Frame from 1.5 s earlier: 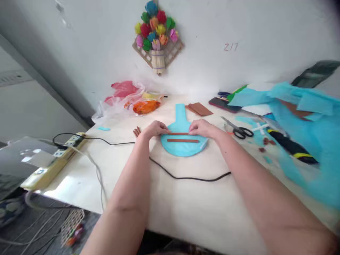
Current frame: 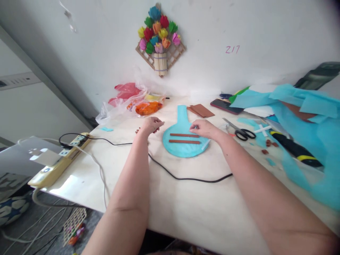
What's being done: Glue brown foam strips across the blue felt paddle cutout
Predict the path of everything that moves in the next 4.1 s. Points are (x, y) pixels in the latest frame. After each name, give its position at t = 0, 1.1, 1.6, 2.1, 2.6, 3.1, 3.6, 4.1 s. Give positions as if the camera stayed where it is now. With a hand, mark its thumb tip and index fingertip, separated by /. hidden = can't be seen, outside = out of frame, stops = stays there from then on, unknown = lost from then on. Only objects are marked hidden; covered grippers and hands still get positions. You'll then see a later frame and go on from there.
brown foam strip: hidden (145, 141) (178, 122) (183, 126) (184, 128) stops
left hand: (164, 123)/(161, 125) (139, 112)/(139, 113) (166, 116)/(165, 121) (172, 125)/(168, 129) (174, 127)/(169, 130) (174, 128)/(169, 130) stops
right hand: (191, 130)/(191, 131) (150, 142)/(149, 139) (192, 126)/(191, 127) (195, 127)/(194, 125) (195, 130)/(195, 128) stops

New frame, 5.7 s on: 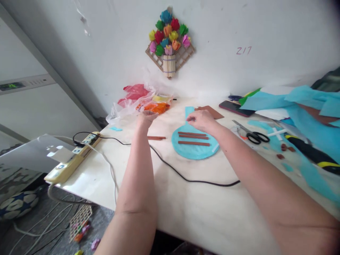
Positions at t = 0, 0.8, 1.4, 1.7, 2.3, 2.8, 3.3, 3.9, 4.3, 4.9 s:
left hand: (158, 115)/(156, 116) (178, 133)/(180, 131) (178, 129)/(179, 126) (179, 129)/(180, 126) (179, 132)/(181, 130) (177, 131)/(181, 130) (181, 130)/(181, 129) (181, 131)/(181, 130) (176, 125)/(178, 125) (175, 119)/(174, 120)
right hand: (189, 122)/(186, 121) (204, 135)/(203, 134) (205, 131)/(201, 129) (206, 129)/(202, 130) (207, 132)/(202, 131) (209, 130)/(203, 132) (206, 133)/(204, 132) (207, 132)/(204, 133) (206, 126)/(204, 126) (202, 126)/(200, 126)

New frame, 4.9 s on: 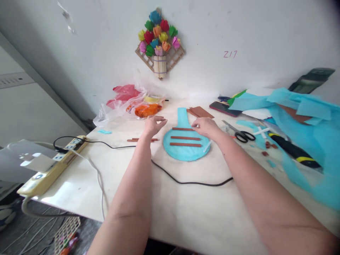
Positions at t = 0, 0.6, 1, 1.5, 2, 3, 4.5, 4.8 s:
left hand: (167, 121)/(166, 121) (173, 131)/(174, 130) (174, 131)/(174, 130) (175, 130)/(174, 130) (172, 126)/(172, 125) (176, 132)/(177, 132) (190, 131)/(192, 125) (167, 112)/(170, 112)
right hand: (194, 127)/(192, 127) (194, 131)/(193, 131) (195, 132)/(192, 131) (194, 131)/(192, 131) (194, 131)/(192, 131) (194, 133)/(192, 133) (196, 120)/(192, 120) (188, 124)/(186, 123)

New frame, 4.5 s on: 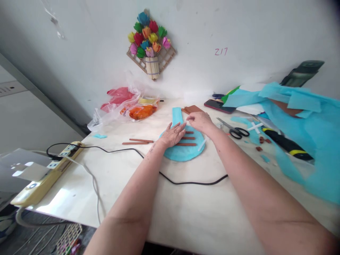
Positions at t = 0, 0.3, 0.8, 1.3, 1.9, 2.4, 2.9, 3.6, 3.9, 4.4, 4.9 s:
brown foam strip: (142, 140) (142, 140) (142, 142) (147, 126) (176, 124) (178, 126) stops
left hand: (184, 131)/(187, 124) (161, 113)/(164, 113) (131, 111)/(137, 116) unknown
right hand: (190, 119)/(186, 120) (183, 124)/(180, 123) (154, 141)/(152, 139) (163, 128)/(163, 128) (187, 125)/(186, 123) (189, 126)/(188, 125) (188, 127)/(187, 126) (189, 125)/(187, 125) (191, 125)/(188, 125) stops

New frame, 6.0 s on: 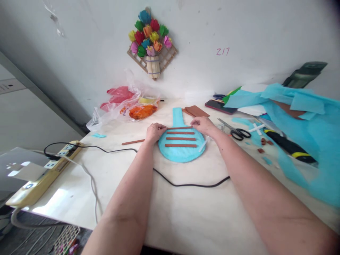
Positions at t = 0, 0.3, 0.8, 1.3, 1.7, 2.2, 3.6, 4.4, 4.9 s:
left hand: (166, 129)/(166, 129) (166, 129)/(166, 129) (165, 128)/(166, 128) (165, 128)/(166, 128) (166, 128)/(166, 129) (167, 128)/(166, 129) (166, 121)/(167, 121) (178, 142)/(178, 142) (178, 145)/(179, 144)

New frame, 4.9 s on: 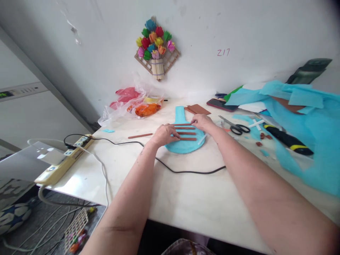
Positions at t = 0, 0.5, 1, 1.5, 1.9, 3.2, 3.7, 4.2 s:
left hand: (179, 139)/(180, 138) (179, 139)/(179, 137) (178, 139)/(180, 138) (178, 139)/(180, 138) (175, 129)/(175, 130) (160, 124)/(160, 127) (159, 125)/(160, 125) (144, 137)/(146, 133)

